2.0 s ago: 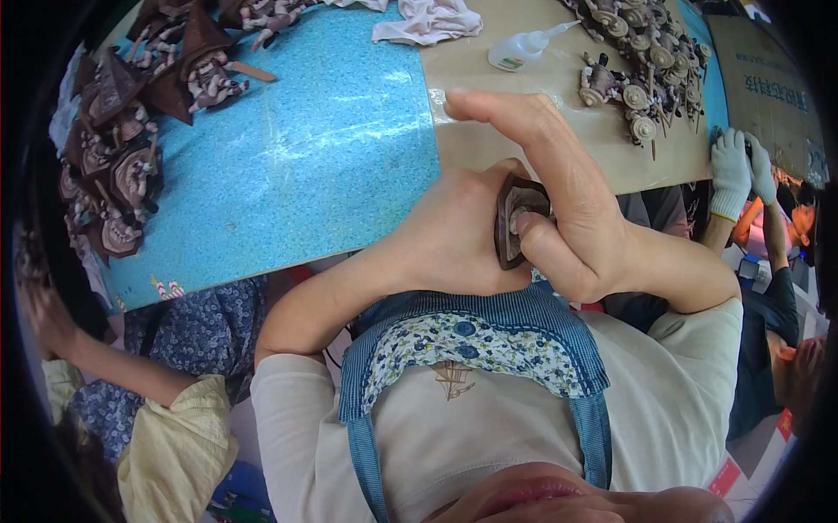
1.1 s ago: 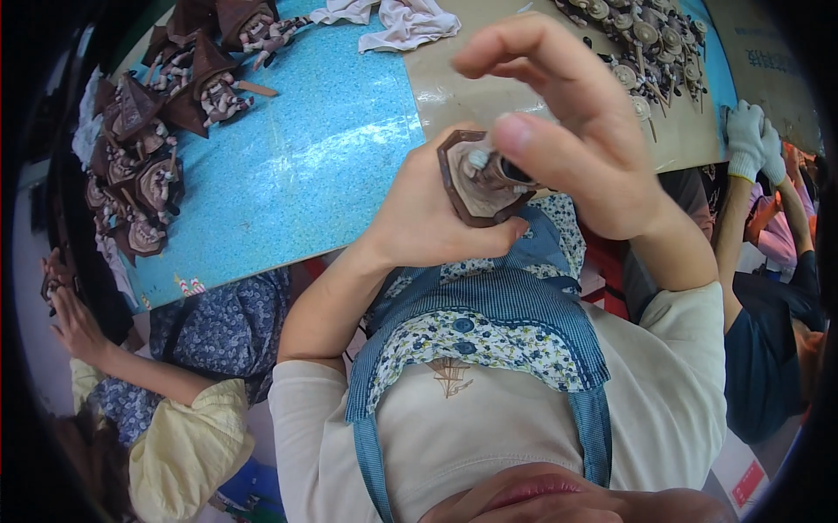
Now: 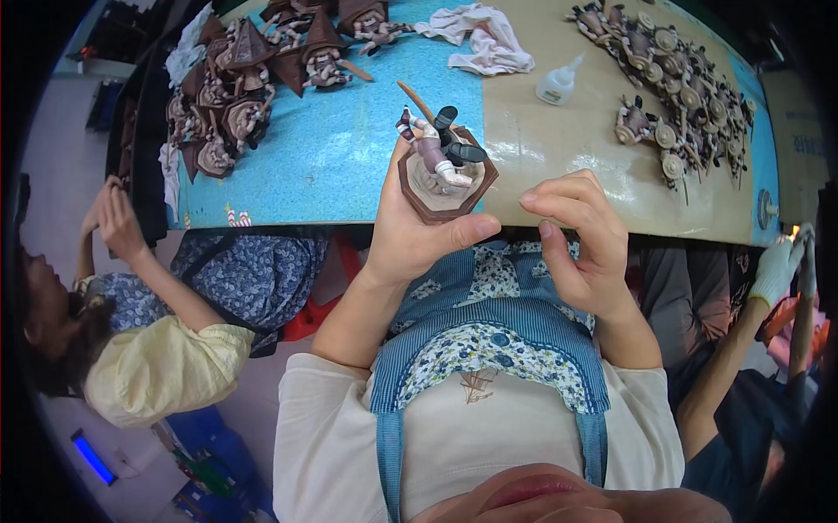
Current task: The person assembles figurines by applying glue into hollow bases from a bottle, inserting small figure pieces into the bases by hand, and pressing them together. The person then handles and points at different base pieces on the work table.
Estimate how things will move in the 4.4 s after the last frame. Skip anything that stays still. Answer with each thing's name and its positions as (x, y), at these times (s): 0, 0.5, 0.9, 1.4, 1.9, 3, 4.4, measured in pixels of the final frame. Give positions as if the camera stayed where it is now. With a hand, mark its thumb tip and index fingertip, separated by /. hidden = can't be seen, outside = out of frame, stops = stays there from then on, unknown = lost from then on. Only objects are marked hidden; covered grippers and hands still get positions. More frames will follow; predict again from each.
figurine with brown pyramid base: (445, 167) (427, 185) (385, 151) (312, 128) (269, 143) stops
small white glue bottle: (557, 85) (557, 85) (557, 85) (557, 85) (557, 85) (539, 103) (565, 118)
left hand: (494, 231)/(449, 134) (466, 224)/(397, 128) (414, 181)/(349, 122) (331, 143)/(285, 124) (297, 162)/(247, 157) outside outside
right hand: (553, 225)/(530, 202) (455, 240)/(429, 171) (448, 224)/(426, 173) (519, 223)/(515, 209) (517, 225)/(517, 213) (531, 126)/(540, 88) (549, 140)/(556, 110)

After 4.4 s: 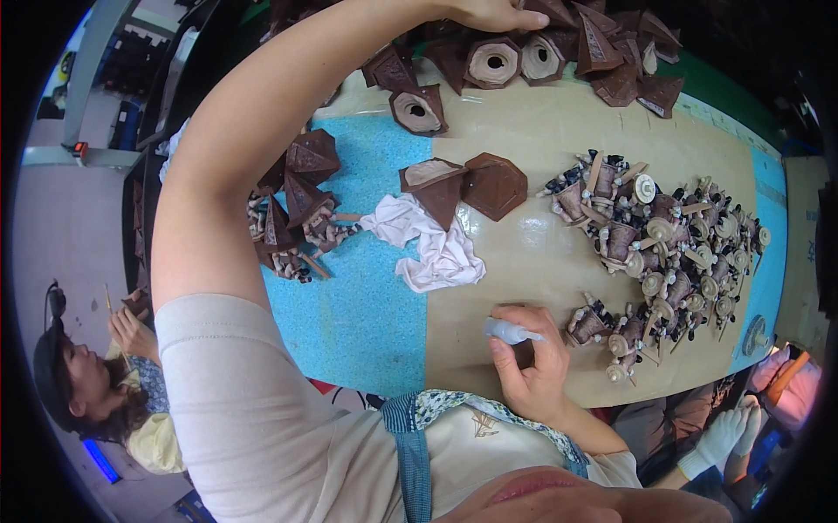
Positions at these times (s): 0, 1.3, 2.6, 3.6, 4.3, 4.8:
small white glue bottle: (508, 331) (500, 329) (486, 338) stops
hollow brown pyramid base: hidden (395, 273) (276, 325) stops
hollow brown pyramid base: hidden hidden (455, 105) (357, 302) (328, 303) (327, 299)
hollow brown pyramid base: (435, 187) (435, 187) (435, 187) (444, 187) (427, 245) (446, 238)
left hand: (555, 26)/(510, 6) (343, 271)/(362, 253) (311, 351)/(304, 336) (366, 369)/(318, 286) (338, 355)/(316, 282) (348, 334)/(311, 282)
right hand: (492, 342)/(503, 317) (494, 325)/(503, 307) (447, 106)/(457, 111) (469, 189)/(454, 178) (477, 294)/(448, 295) (483, 262)/(466, 257)

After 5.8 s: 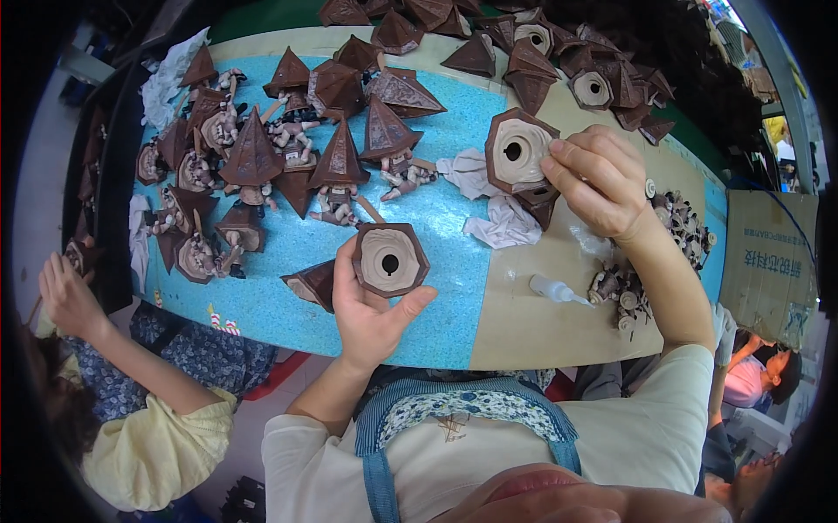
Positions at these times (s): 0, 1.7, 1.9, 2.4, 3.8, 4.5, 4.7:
hollow brown pyramid base: (390, 260) (312, 272) stops
hollow brown pyramid base: (521, 150) (316, 359) (317, 355) (314, 351) (283, 298) (248, 330) (197, 364)
left hand: (431, 297)/(374, 231) (297, 321)/(250, 300) (339, 357)/(285, 332) (356, 339)/(293, 319) (296, 307)/(260, 290) (292, 323)/(261, 311) (286, 328)/(250, 315)
right hand: (552, 177)/(554, 160) (368, 343)/(366, 339) (370, 337)/(370, 332) (386, 338)/(354, 339) (504, 330)/(475, 302) (587, 77)/(587, 67) (594, 79)/(602, 76)

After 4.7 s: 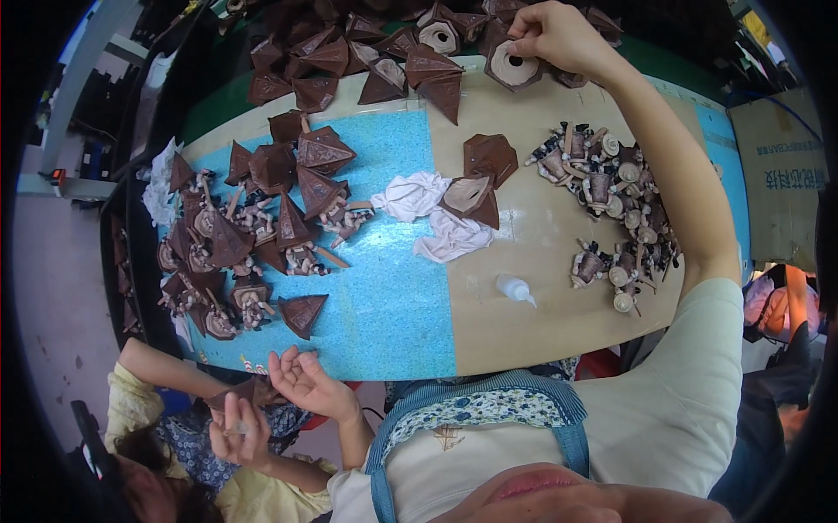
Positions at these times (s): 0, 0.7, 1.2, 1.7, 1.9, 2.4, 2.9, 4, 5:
hollow brown pyramid base: (513, 63) (465, 116) (442, 147) stops
hollow brown pyramid base: (431, 65) (431, 65) (435, 67) (495, 80) (506, 87) (534, 127) hidden hidden hidden
hollow brown pyramid base: (443, 95) (443, 95) (443, 95) (443, 95) (443, 95) (473, 96) (464, 110) hidden hidden
hollow brown pyramid base: (382, 82) (382, 82) (382, 82) (382, 82) (382, 82) (382, 82) (382, 82) (404, 70) (354, 274)
right hand: (517, 48)/(527, 40) (466, 90)/(479, 92) (446, 90)/(414, 56) (492, 105)/(505, 72) (505, 109)/(520, 82) (499, 102)/(498, 83) (518, 144)/(520, 140) (447, 92)/(440, 82) (442, 303)/(414, 291)

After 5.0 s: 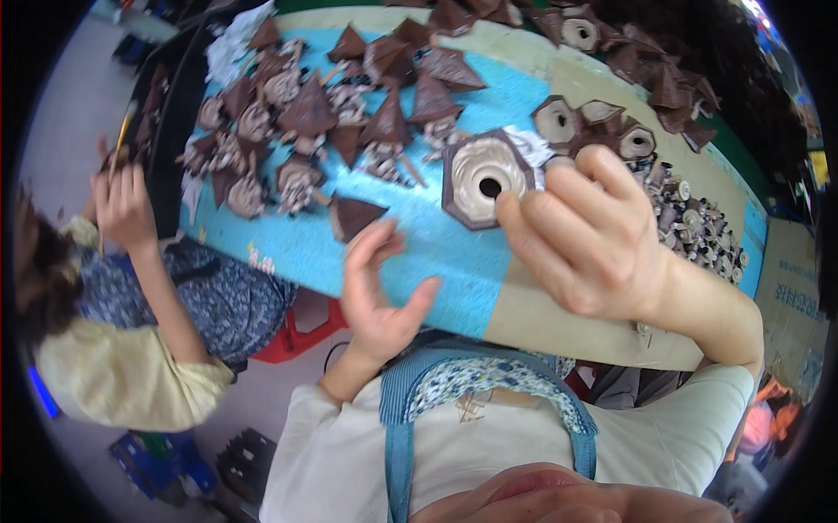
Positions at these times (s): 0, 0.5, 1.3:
hollow brown pyramid base: (487, 180) (356, 281) (327, 268)
left hand: (433, 284)/(382, 226) (385, 295)/(342, 253) (360, 290)/(321, 251)
right hand: (545, 247)/(535, 222) (468, 346)/(436, 328) (438, 338)/(386, 314)

